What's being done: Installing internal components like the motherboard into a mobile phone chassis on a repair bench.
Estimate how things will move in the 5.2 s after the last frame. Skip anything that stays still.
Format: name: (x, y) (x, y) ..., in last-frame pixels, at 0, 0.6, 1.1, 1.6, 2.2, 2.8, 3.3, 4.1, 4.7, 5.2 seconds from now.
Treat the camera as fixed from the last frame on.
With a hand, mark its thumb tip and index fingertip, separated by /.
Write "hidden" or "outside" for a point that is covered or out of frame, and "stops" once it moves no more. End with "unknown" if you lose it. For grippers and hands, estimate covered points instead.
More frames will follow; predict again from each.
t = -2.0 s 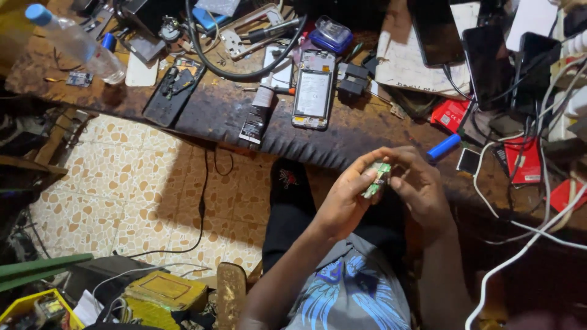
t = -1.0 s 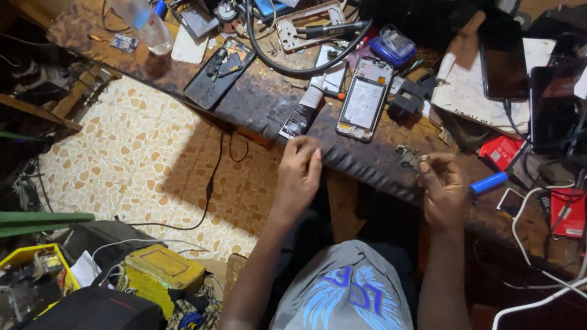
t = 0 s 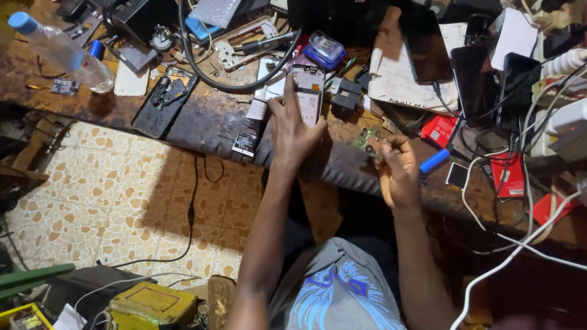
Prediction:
green phone motherboard: (369, 141) (382, 133) (392, 137) (405, 150) (399, 170) (384, 181) (387, 187) (382, 198) (383, 203) (387, 209)
open phone chassis with battery: (307, 95) (357, 174) (365, 185) (372, 197) (378, 209) (375, 217) (378, 221) (375, 227) (378, 228) (382, 232)
left hand: (321, 124)/(286, 72) (365, 185)/(335, 134) (370, 187)/(349, 146) (378, 206)/(364, 157) (378, 206)/(368, 162) (378, 213)/(371, 171) (377, 214)/(375, 171) (374, 203)/(377, 190) (381, 209)/(380, 193) (381, 213)/(381, 200)
right hand: (385, 145)/(389, 141) (395, 141)/(399, 137) (410, 148)/(414, 146) (417, 156)/(423, 153) (416, 172)/(423, 172) (403, 176)/(411, 172) (397, 190)/(400, 178) (400, 192)/(390, 189) (397, 192)/(390, 188) (399, 201)/(394, 195)

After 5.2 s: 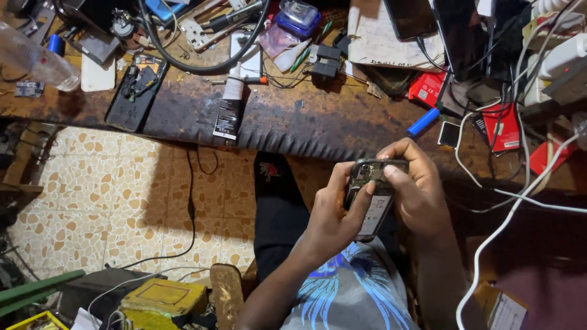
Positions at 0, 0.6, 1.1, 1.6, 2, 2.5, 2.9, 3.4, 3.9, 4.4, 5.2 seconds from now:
green phone motherboard: (375, 176) (380, 178) (376, 177) (377, 181) (372, 174) (373, 176) (373, 180) (374, 179) (376, 182) (372, 178) (355, 146)
open phone chassis with battery: (371, 201) (376, 201) (373, 205) (375, 204) (369, 209) (371, 206) (371, 207) (370, 204) (372, 209) (369, 208) (353, 174)
left hand: (369, 181)/(368, 167) (376, 189)/(373, 169) (370, 188)/(367, 169) (372, 194)/(367, 172) (368, 187)/(362, 164) (372, 195)/(363, 161) (371, 200)/(362, 164) (373, 195)/(363, 159) (374, 199)/(363, 161) (371, 197)/(361, 163) (357, 161)/(349, 141)
right hand: (388, 167)/(382, 162) (395, 165)/(393, 165) (388, 172)/(382, 167) (386, 173)/(382, 169) (408, 188)/(404, 170) (403, 171)/(403, 164) (404, 173)/(400, 175) (407, 171)/(396, 166) (410, 171)/(399, 171) (407, 172)/(403, 169) (383, 143)/(373, 132)

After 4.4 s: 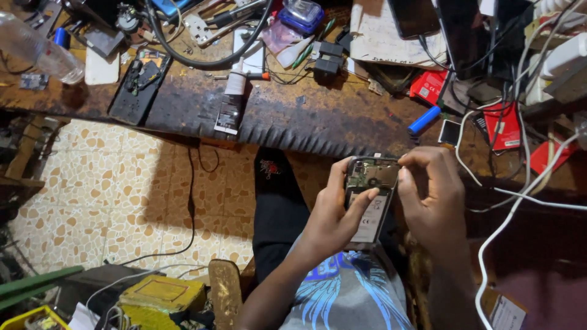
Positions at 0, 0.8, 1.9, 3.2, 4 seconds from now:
green phone motherboard: (372, 174) (355, 142) (350, 110) (357, 112) (353, 114)
open phone chassis with battery: (369, 204) (354, 170) (348, 140) (352, 139) (347, 146)
left hand: (371, 192)/(361, 158) (358, 157)/(350, 137) (352, 120)/(347, 108) (357, 143)/(347, 101) (358, 146)/(345, 110)
right hand: (407, 168)/(404, 164) (383, 139)/(374, 128) (383, 115)/(383, 110) (351, 131)/(354, 129) (396, 112)/(397, 113)

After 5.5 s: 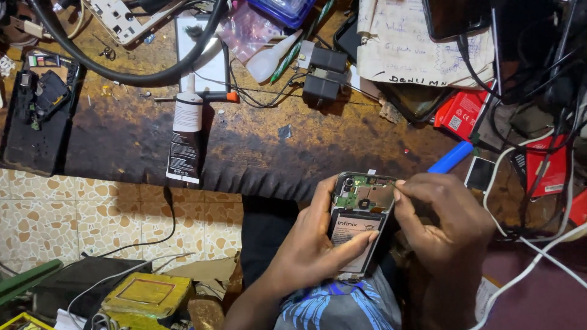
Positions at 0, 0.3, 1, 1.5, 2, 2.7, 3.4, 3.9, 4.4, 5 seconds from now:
green phone motherboard: (365, 194) (367, 208) (361, 207) (360, 215) (360, 223) (362, 227) (326, 214) (294, 222) (283, 204) (265, 209)
open phone chassis with battery: (357, 229) (357, 243) (353, 242) (352, 249) (351, 260) (352, 265) (323, 253) (298, 263) (295, 245) (282, 249)
left hand: (375, 236)/(353, 178) (375, 254)/(353, 189) (370, 249)/(349, 188) (368, 255)/(349, 195) (369, 268)/(349, 200) (370, 273)/(351, 204) (336, 251)/(315, 194) (308, 257)/(286, 203) (284, 228)/(272, 191) (277, 228)/(262, 182)
right hand: (400, 187)/(402, 191) (402, 202)/(410, 205) (400, 206)/(403, 200) (393, 204)/(401, 201) (402, 214)/(402, 209) (406, 213)/(403, 211) (380, 182)/(375, 178) (376, 178)/(375, 178) (347, 197)/(333, 187) (284, 249)/(276, 238)

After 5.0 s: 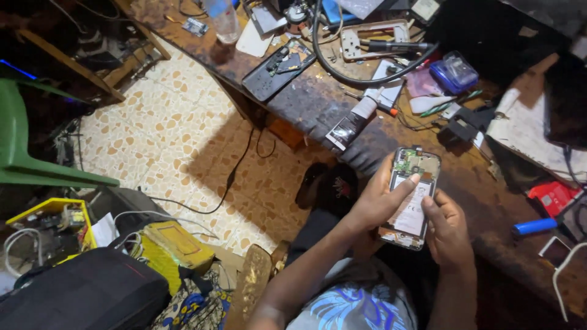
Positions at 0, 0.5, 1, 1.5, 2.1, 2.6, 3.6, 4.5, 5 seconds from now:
green phone motherboard: (416, 165) (421, 149) (438, 145) (438, 143) (439, 145) (470, 165) (451, 170) (445, 164) (454, 160)
open phone chassis with battery: (410, 199) (411, 180) (424, 176) (425, 173) (426, 176) (455, 193) (437, 196) (435, 192) (444, 186)
left hand: (420, 179)/(413, 153) (397, 169)/(383, 131) (285, 96)/(255, 55) (286, 97)/(257, 58) (289, 94)/(265, 56) (436, 208)/(426, 170) (430, 206)/(434, 184) (427, 191)/(434, 186) (439, 186)/(440, 183)
right hand: (422, 192)/(410, 189) (422, 174)/(413, 168) (441, 175)/(432, 167) (439, 175)/(430, 168) (439, 173)/(431, 166) (466, 196)/(454, 189) (484, 188)/(473, 159) (483, 181)/(496, 148) (504, 196)/(507, 182)

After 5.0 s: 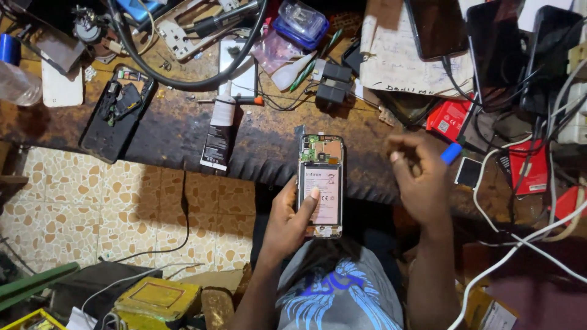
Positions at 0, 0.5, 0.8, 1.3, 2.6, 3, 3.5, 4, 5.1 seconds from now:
green phone motherboard: (321, 150) (340, 152) (340, 148) (341, 146) (344, 129) (344, 129) (342, 131) stops
open phone chassis with battery: (321, 186) (335, 187) (335, 183) (335, 180) (338, 162) (338, 162) (336, 163) (335, 167) (333, 168)
left hand: (317, 188)/(321, 179) (333, 188)/(329, 182) (337, 188)/(325, 175) (328, 198)/(307, 170) (308, 188)/(283, 164) (335, 182)/(324, 165) (361, 208)/(335, 171) (349, 207)/(329, 170) (341, 207)/(322, 172)
right hand: (395, 153)/(392, 138) (354, 215)/(346, 208) (347, 209)/(340, 213) (342, 209)/(338, 212) (409, 154)/(410, 135) (397, 150)/(395, 140) (367, 128)/(358, 122) (361, 124)/(355, 123) (355, 125)/(358, 113)

